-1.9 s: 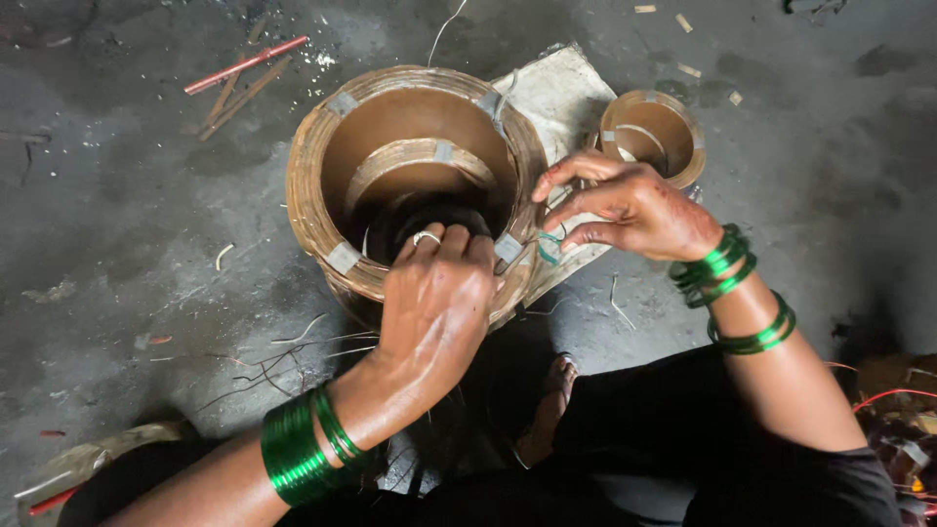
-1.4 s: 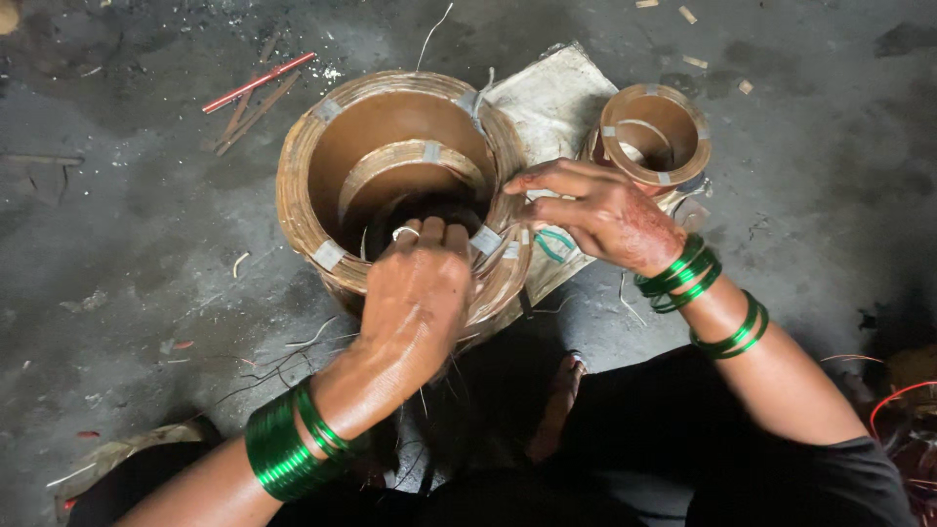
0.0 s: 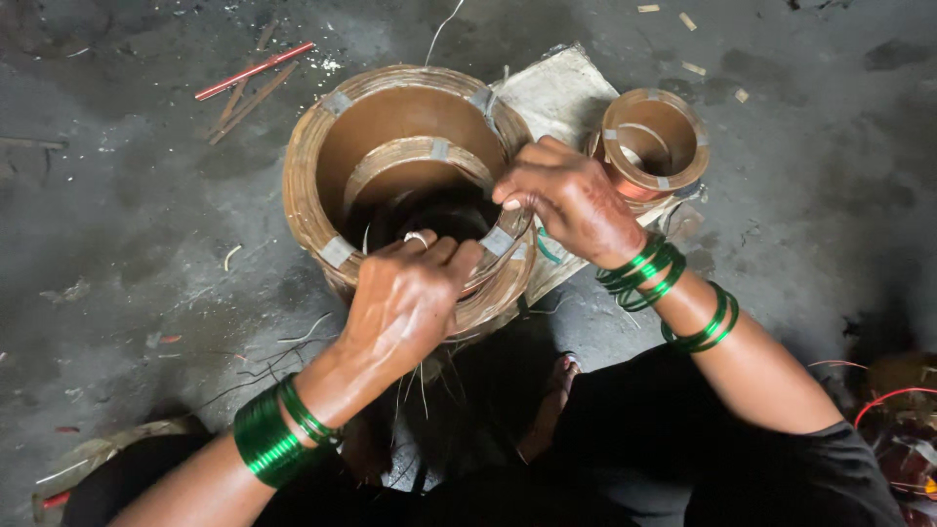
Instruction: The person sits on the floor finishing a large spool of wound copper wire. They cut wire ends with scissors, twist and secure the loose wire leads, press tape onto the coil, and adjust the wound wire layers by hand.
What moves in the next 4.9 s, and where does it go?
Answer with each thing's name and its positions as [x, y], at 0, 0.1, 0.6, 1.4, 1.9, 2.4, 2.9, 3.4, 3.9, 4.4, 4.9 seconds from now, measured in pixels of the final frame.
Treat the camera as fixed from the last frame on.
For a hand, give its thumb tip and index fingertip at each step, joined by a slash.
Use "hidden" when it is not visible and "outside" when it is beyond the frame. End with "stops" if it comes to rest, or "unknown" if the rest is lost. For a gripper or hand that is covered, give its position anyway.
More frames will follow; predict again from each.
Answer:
large spool of copper wire: [410, 186] [408, 184] [410, 180] [415, 184] [413, 185] [418, 185] [415, 183] [417, 186] [443, 178] [435, 192] [435, 191]
left hand: [449, 286]/[461, 266] [460, 282]/[461, 275] [464, 286]/[473, 263] [446, 383]/[453, 373] [454, 476]/[452, 470] [391, 296]/[400, 231] [491, 276]/[467, 263] [465, 291]/[425, 262] [542, 262]/[502, 265] [494, 307]/[451, 268] [493, 304]/[444, 279]
right hand: [519, 204]/[507, 198] [526, 192]/[510, 188] [525, 204]/[520, 197] [515, 229]/[517, 210] [512, 224]/[511, 206] [485, 390]/[474, 369] [659, 323]/[633, 334] [709, 313]/[683, 316] [802, 333]/[785, 359] [869, 242]/[841, 264] [844, 279]/[818, 291]

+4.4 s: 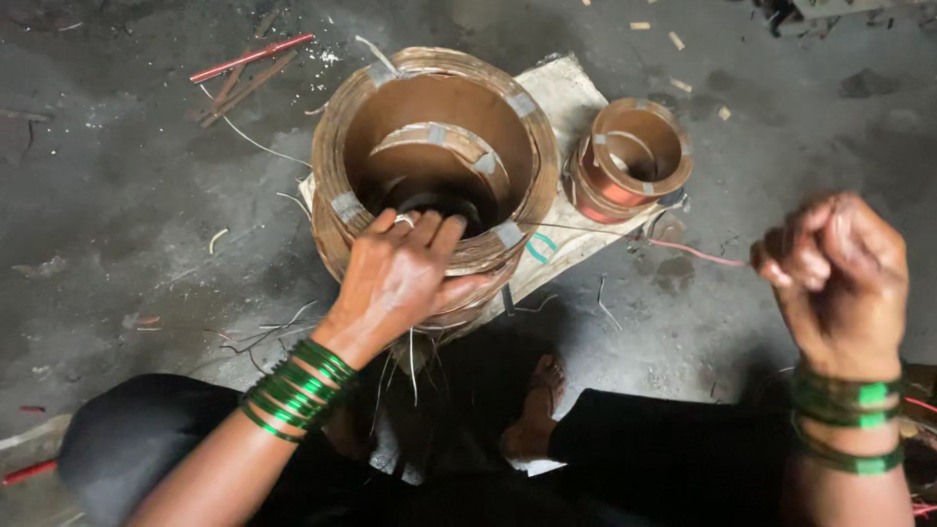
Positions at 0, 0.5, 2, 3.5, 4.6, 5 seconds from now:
left hand: [487, 282]/[447, 241] [486, 280]/[439, 253] [512, 261]/[499, 259] [491, 231]/[488, 225] [337, 422]/[368, 385] [317, 441]/[335, 409]
right hand: [843, 223]/[817, 244] [818, 267]/[795, 280] [605, 294]/[581, 264] [571, 243]/[543, 225] [556, 237]/[544, 222] [533, 243]/[512, 195]

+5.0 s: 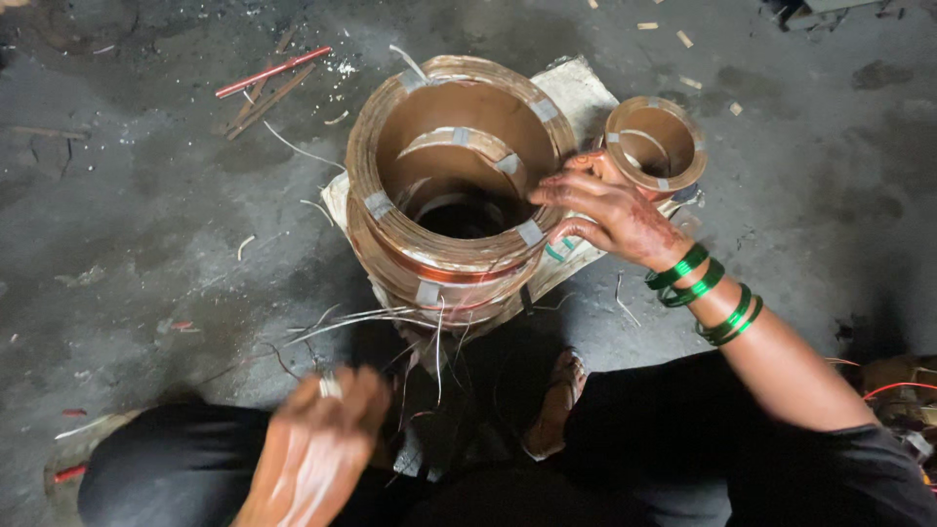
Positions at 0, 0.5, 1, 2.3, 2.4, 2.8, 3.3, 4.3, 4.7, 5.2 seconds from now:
large spool of copper wire: [461, 168] [463, 168] [466, 163] [460, 182] [460, 182] [460, 182] [460, 182] [465, 186] [495, 177] [457, 189]
left hand: [351, 436]/[367, 405] [397, 422]/[391, 400] [315, 303]/[352, 229] [527, 397]/[549, 388] [517, 410]/[538, 396] [481, 402]/[500, 390] [438, 437]/[456, 427] [346, 162]/[350, 156] [204, 270]/[192, 270] [396, 258]/[405, 217]
right hand: [556, 242]/[534, 196] [563, 238]/[545, 202] [549, 252]/[525, 191] [617, 245]/[619, 202] [610, 260]/[605, 221] [649, 214]/[658, 188] [535, 336]/[525, 316] [501, 101]/[531, 32] [520, 115]/[544, 94] [565, 142]/[561, 122]

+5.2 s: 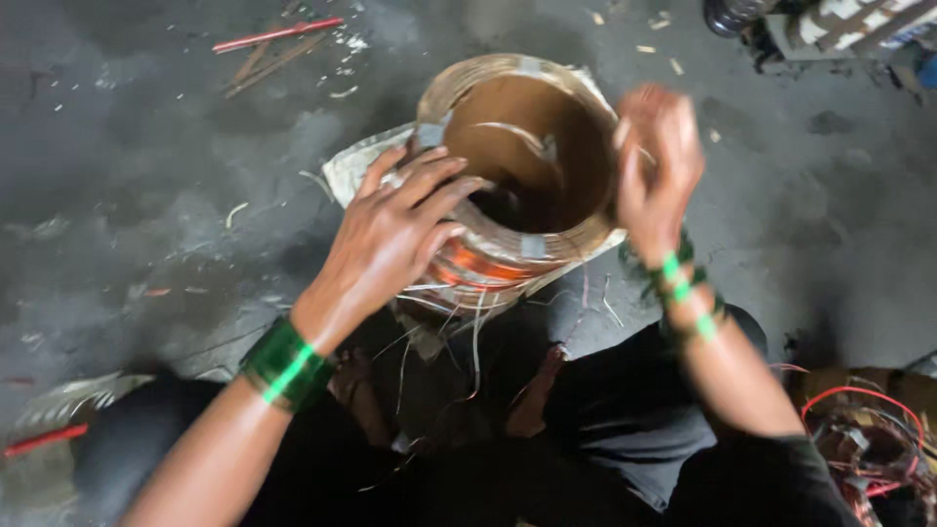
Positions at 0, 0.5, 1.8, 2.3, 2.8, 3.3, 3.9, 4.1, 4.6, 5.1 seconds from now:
teal-handled wire cutters: [564, 244] [564, 244] [564, 244] [564, 244] [593, 273] [630, 310] [661, 313] [660, 317] [660, 315] [613, 292]
left hand: [455, 229]/[474, 188] [440, 290]/[453, 266] [527, 399]/[523, 387] [450, 458]/[470, 425] [511, 435]/[515, 408] [524, 441]/[547, 390] [529, 465]/[534, 395] [525, 447]/[547, 404] [520, 454]/[542, 420] [531, 413]/[539, 390]
right hand: [630, 135]/[630, 115] [529, 448]/[499, 433] [616, 385]/[611, 350] [518, 276]/[529, 270] [528, 254]/[536, 239] [636, 332]/[603, 307] [667, 338]/[652, 340] [666, 342]/[644, 343] [670, 342]/[642, 342] [617, 301]/[618, 267]

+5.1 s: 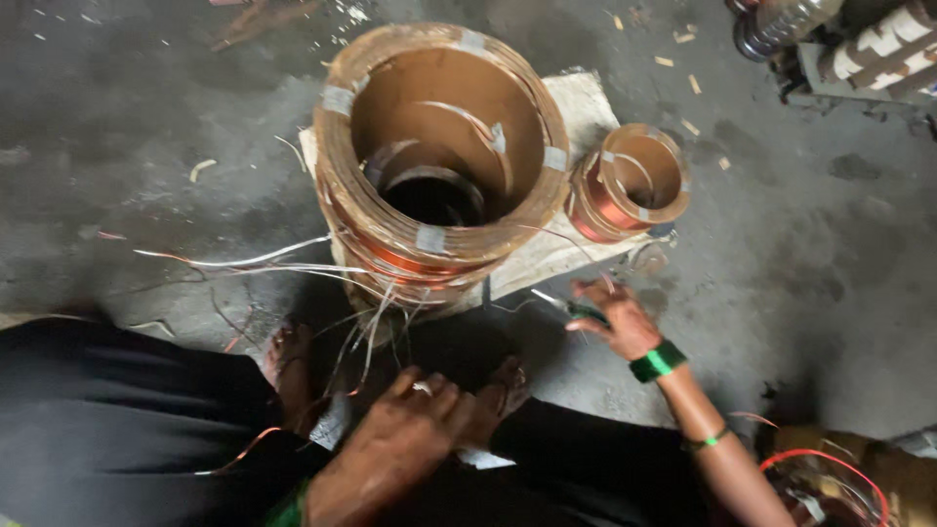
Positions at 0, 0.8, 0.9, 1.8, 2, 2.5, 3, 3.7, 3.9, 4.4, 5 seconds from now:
teal-handled wire cutters: [574, 309] hidden hidden [521, 310] stops
left hand: [440, 425]/[454, 401] [464, 318]/[475, 323] [440, 309]/[465, 306] [380, 229]/[402, 213] [377, 230]/[398, 216] [383, 229]/[404, 212] [389, 240]/[412, 219] [422, 261]/[421, 251] [428, 271]/[422, 256] [420, 253]/[426, 237] [431, 261]/[429, 234]
right hand: [571, 319]/[578, 283] [528, 315]/[502, 296] [516, 318]/[490, 291] [558, 273]/[509, 248] [546, 284]/[511, 260] [534, 272]/[500, 249] [532, 267]/[495, 244] [521, 282]/[500, 263] [519, 284]/[503, 263] [517, 280]/[501, 263] [530, 275]/[506, 266]

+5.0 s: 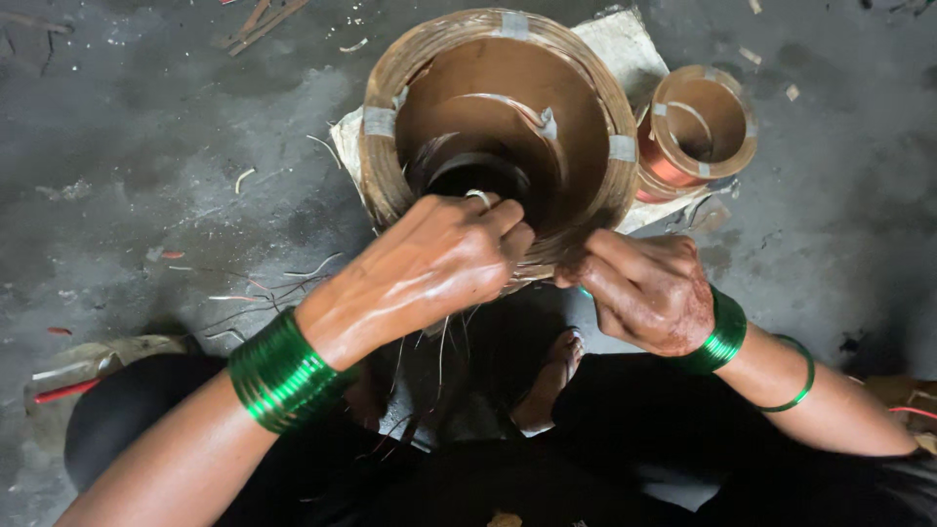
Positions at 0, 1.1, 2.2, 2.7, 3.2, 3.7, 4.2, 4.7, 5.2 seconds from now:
large spool of copper wire: [499, 146] [499, 150] [497, 155] [499, 160] [499, 143] [496, 141] [467, 151] [472, 130] [483, 149]
teal-handled wire cutters: [584, 291] [584, 291] [584, 291] [584, 291] [584, 291] [584, 291] [584, 291] [601, 256] [672, 332]
left hand: [498, 274]/[492, 246] [479, 258]/[479, 243] [308, 443]/[350, 407] [377, 332]/[326, 301] [474, 351]/[495, 339] [442, 188]/[405, 171] [441, 237]/[408, 229] [418, 237]/[412, 223] [572, 326]/[574, 302]
right hand: [601, 273]/[577, 269] [570, 260]/[556, 242] [548, 267]/[531, 231] [477, 293]/[487, 208] [515, 267]/[523, 210] [559, 250]/[551, 206] [606, 202]/[626, 153] [557, 258]/[576, 242] [533, 252]/[542, 259]

